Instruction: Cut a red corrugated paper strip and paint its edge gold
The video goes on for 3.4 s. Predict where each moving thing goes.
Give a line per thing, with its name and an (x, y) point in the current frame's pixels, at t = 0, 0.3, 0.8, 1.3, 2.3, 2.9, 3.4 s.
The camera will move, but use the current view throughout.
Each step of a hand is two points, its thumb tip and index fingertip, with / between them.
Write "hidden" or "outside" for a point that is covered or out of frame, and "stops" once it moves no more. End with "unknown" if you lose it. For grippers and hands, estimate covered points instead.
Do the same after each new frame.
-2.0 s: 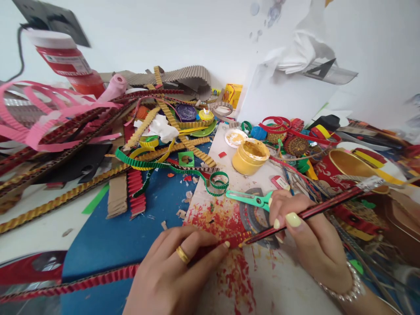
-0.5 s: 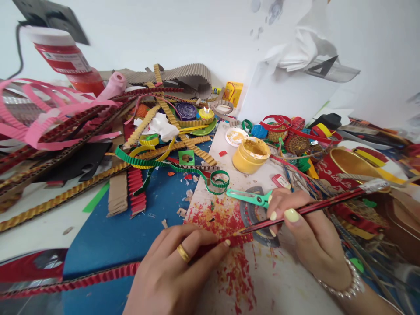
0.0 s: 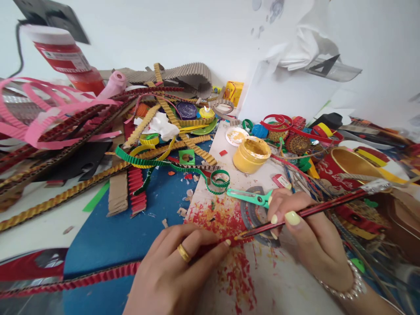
left hand: (213, 255)/(229, 245) (213, 255)/(230, 245) (212, 255)/(231, 247) (211, 255)/(230, 245) (204, 249)/(220, 244) (208, 248)/(219, 242) (209, 248)/(219, 243)

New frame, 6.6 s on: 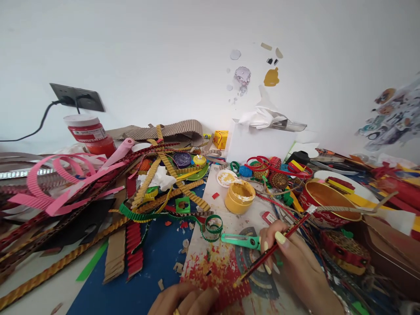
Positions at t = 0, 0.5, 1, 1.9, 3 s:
right hand: (277, 232)/(269, 251) (279, 233)/(271, 252) (275, 238)/(266, 255) (270, 246)/(263, 264) (270, 248)/(262, 264)

